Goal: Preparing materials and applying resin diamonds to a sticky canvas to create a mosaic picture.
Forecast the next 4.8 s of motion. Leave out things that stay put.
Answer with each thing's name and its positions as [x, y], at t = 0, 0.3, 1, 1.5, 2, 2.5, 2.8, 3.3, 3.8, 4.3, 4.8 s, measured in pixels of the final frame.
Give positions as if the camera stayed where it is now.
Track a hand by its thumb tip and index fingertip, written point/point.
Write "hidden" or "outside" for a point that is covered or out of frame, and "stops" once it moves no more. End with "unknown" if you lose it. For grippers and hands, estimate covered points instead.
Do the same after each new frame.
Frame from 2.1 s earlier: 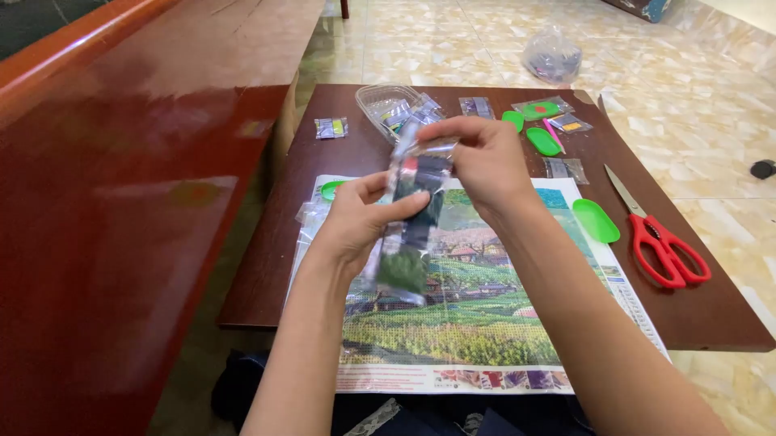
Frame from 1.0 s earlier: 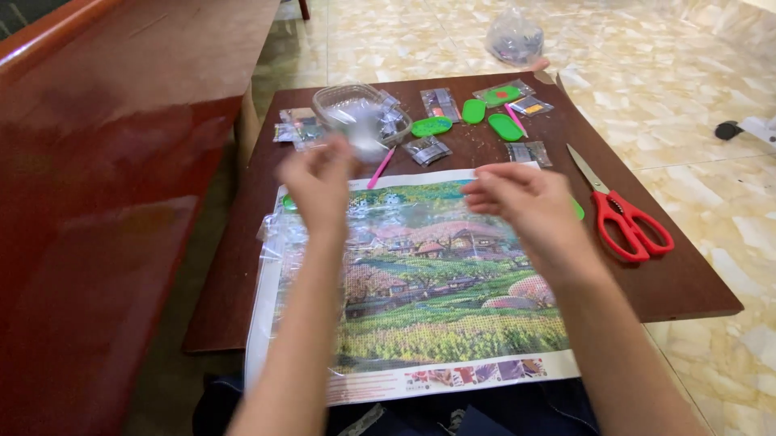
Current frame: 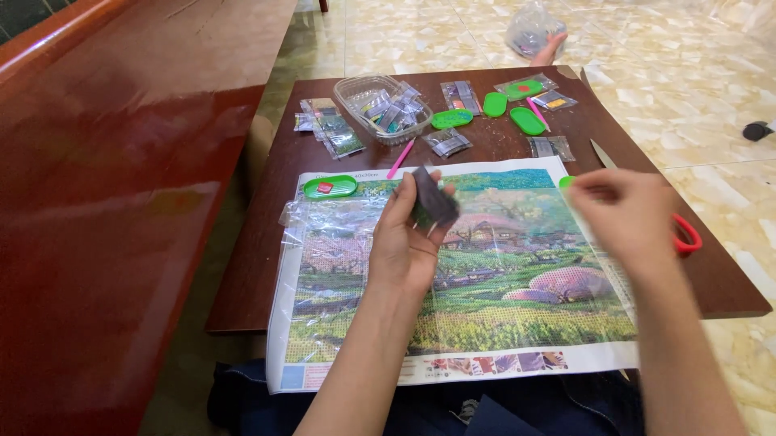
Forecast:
small packet of dark green beads: [433, 197] [427, 204] [433, 204] [409, 196] [358, 194] [363, 197] [366, 197] [369, 199] [381, 200] [390, 196] [383, 202]
red-handled scissors: [664, 218] [664, 218] [626, 199] [532, 194] [415, 232] [411, 236] [415, 236] [415, 236] [417, 231] [424, 227] [602, 188]
left hand: [408, 176]/[418, 174] [418, 188]/[422, 182] [437, 182]/[432, 176] [421, 178]/[406, 180] [369, 168]/[356, 175] [377, 173]/[364, 180] [377, 174]/[366, 178] [377, 174]/[366, 177] [377, 174]/[372, 172] [381, 170]/[382, 166] [375, 175]/[375, 173]
right hand: [570, 195]/[567, 188] [621, 200]/[624, 200] [630, 215]/[641, 215] [524, 208]/[516, 176] [411, 267]/[422, 229] [413, 267]/[423, 233] [415, 263]/[423, 231] [411, 264]/[423, 232] [412, 271]/[421, 233] [415, 265]/[429, 238] [580, 200]/[609, 187]

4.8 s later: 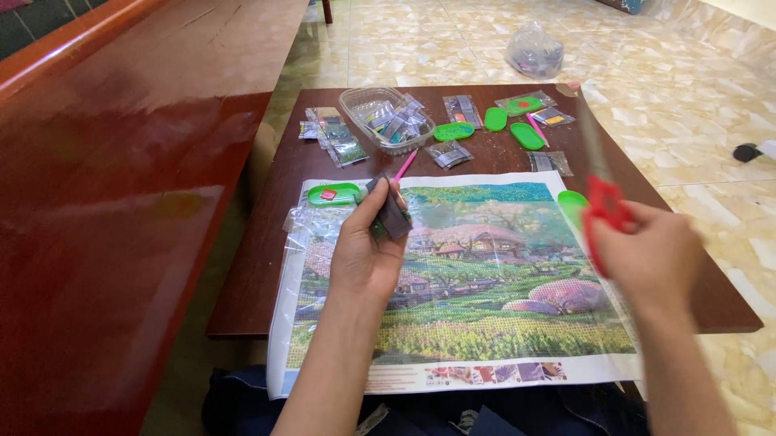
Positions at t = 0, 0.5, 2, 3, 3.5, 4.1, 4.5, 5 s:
small packet of dark green beads: [390, 211] [391, 214] [439, 240] [453, 223] stops
red-handled scissors: [604, 203] [628, 221] [629, 227] stops
left hand: [384, 185]/[383, 182] [386, 196]/[383, 191] [449, 227]/[438, 208] [474, 258]/[440, 202] [474, 249]/[444, 204] [476, 252]/[449, 200] [477, 252]/[451, 196] [473, 256]/[449, 202]
right hand: [581, 215]/[609, 203] [617, 211]/[628, 207] [450, 226]/[433, 245] [461, 227]/[454, 231] [460, 224]/[450, 228] [460, 221]/[443, 230] [461, 217]/[444, 227] [464, 216]/[451, 226]

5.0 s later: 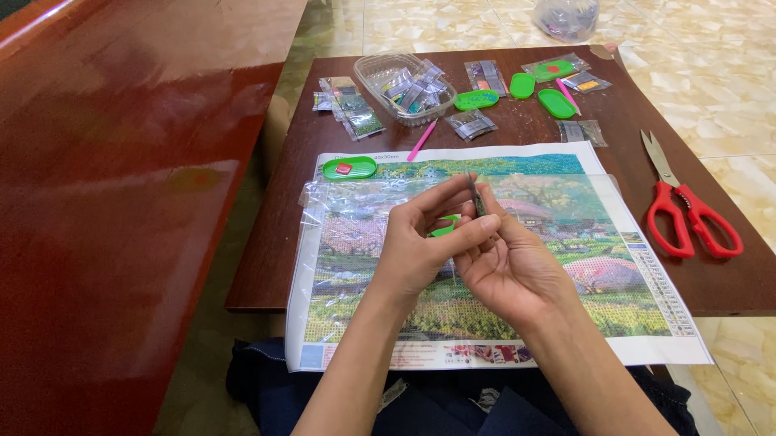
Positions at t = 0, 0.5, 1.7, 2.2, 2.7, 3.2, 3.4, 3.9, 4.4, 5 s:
small packet of dark green beads: [477, 199] [527, 195] [497, 206] [486, 220] [478, 213] [482, 217] [482, 217] stops
green bead tray: [446, 229] [446, 229] [455, 237] [457, 242] [462, 243] stops
left hand: [497, 231]/[471, 174] [477, 227]/[469, 198] [451, 262]/[442, 210] [434, 228]/[440, 209] [449, 219]/[448, 226] [453, 219]/[451, 229] [455, 221]/[452, 227] [457, 228]/[455, 234] stops
right hand: [487, 188]/[472, 199] [536, 182]/[519, 195] [501, 194]/[512, 197] [480, 215]/[503, 203] [467, 226]/[492, 197] [464, 230]/[489, 197] [467, 231]/[489, 198] [474, 232]/[492, 202] [476, 235]/[491, 205] [472, 234]/[484, 208]

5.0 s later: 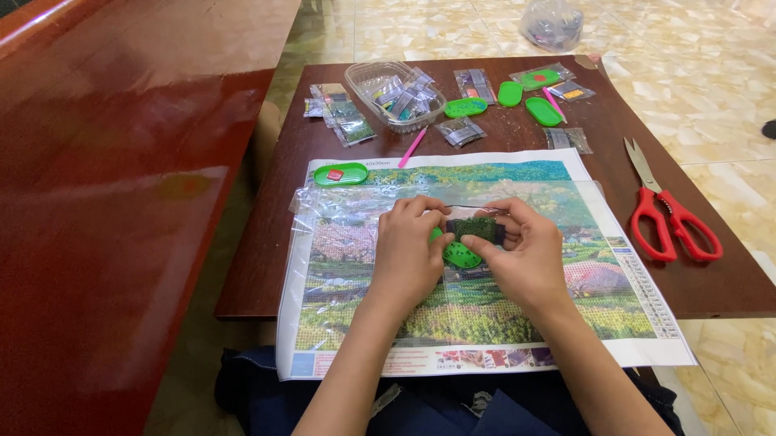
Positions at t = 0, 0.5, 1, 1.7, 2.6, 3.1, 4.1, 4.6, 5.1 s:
small packet of dark green beads: [473, 228] [475, 227] [476, 226] [482, 224] [477, 225] [479, 223] [502, 196] [441, 200] [448, 100]
left hand: [449, 237]/[443, 241] [452, 237]/[446, 241] [450, 232]/[447, 235] [440, 225]/[444, 227] [449, 234]/[445, 238] [449, 229]/[449, 231] [485, 189]/[490, 152] [428, 187]/[431, 173] [418, 218]/[415, 208]
right hand: [463, 238]/[474, 213] [465, 237]/[478, 210] [466, 236]/[480, 209] [465, 235]/[487, 209] [459, 237]/[480, 212] [462, 233]/[486, 211] [506, 215]/[489, 215] [444, 201]/[448, 191] [465, 98]/[497, 41]

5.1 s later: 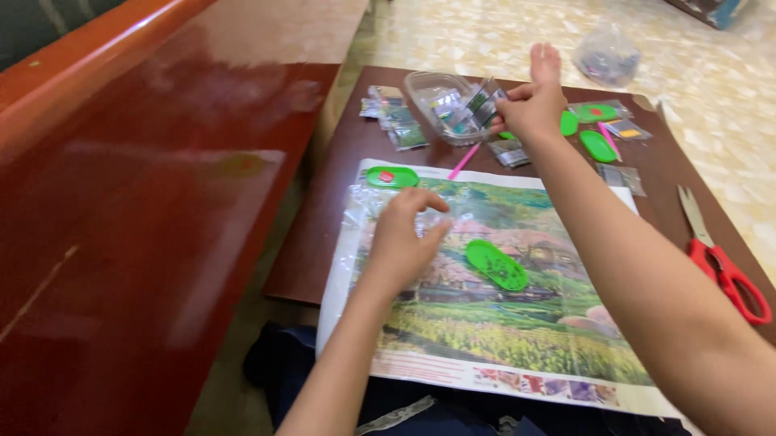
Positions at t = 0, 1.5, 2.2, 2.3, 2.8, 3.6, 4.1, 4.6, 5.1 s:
small packet of dark green beads: [485, 105] [430, 100] stops
green bead tray: [497, 265] [497, 265] [497, 265] [497, 265] [485, 225] [448, 231] [441, 234] [446, 223] [434, 221]
pink applicator pen: [464, 161] [380, 139] [495, 133] [501, 186] [507, 213] [463, 232] [458, 236] [464, 223] [460, 222]
green tray with red wax: [392, 177] [364, 170] [454, 144] stops
left hand: [448, 223]/[446, 213] [427, 220]/[425, 198] [425, 222]/[424, 200] [426, 222]/[424, 199] [434, 242]/[438, 220] [435, 248]/[431, 216] [436, 247]/[429, 215] [435, 253]/[416, 205] [493, 262]/[503, 266]
right hand: [499, 104]/[537, 49] [382, 157]/[392, 155] [487, 153]/[504, 151] [485, 207]/[501, 199] [493, 247]/[506, 223] [452, 247]/[459, 220] [449, 250]/[451, 220] [457, 239]/[457, 209] [458, 241]/[452, 210]

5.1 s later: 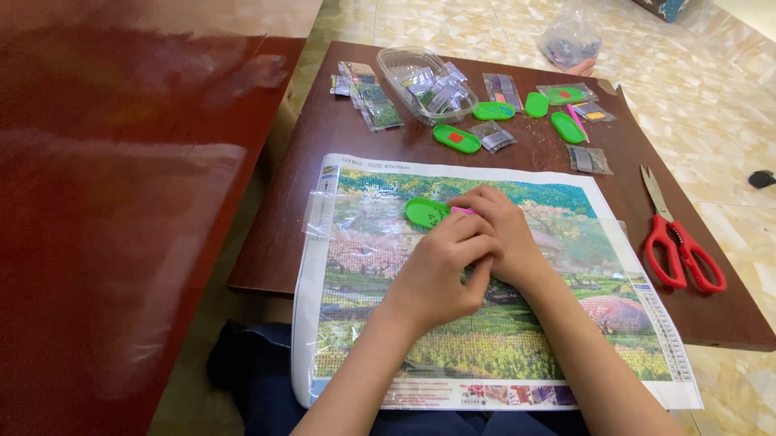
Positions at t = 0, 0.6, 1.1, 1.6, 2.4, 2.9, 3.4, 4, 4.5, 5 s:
green bead tray: [430, 214] [430, 214] [428, 212] [428, 213] [434, 218] [447, 205] [457, 204] [432, 219] [426, 227] [427, 228]
pink applicator pen: [464, 212] [464, 212] [469, 213] [470, 215] [464, 213] [481, 200] [490, 199] [469, 216] [483, 212] [496, 202]
left hand: [492, 255]/[502, 260] [486, 261]/[493, 259] [466, 247]/[487, 258] [471, 245]/[482, 258] [383, 217]/[388, 205] [382, 216]/[387, 203] [381, 217]/[386, 203] [391, 224]/[397, 201] [433, 237]/[417, 212] [434, 239]/[417, 214]
right hand: [453, 236]/[448, 204] [455, 240]/[446, 204] [456, 236]/[447, 207] [451, 234]/[445, 207] [438, 235]/[444, 209] [452, 223]/[458, 198] [462, 225]/[469, 197] [437, 234]/[442, 208] [444, 238]/[442, 199] [450, 191]/[451, 192]

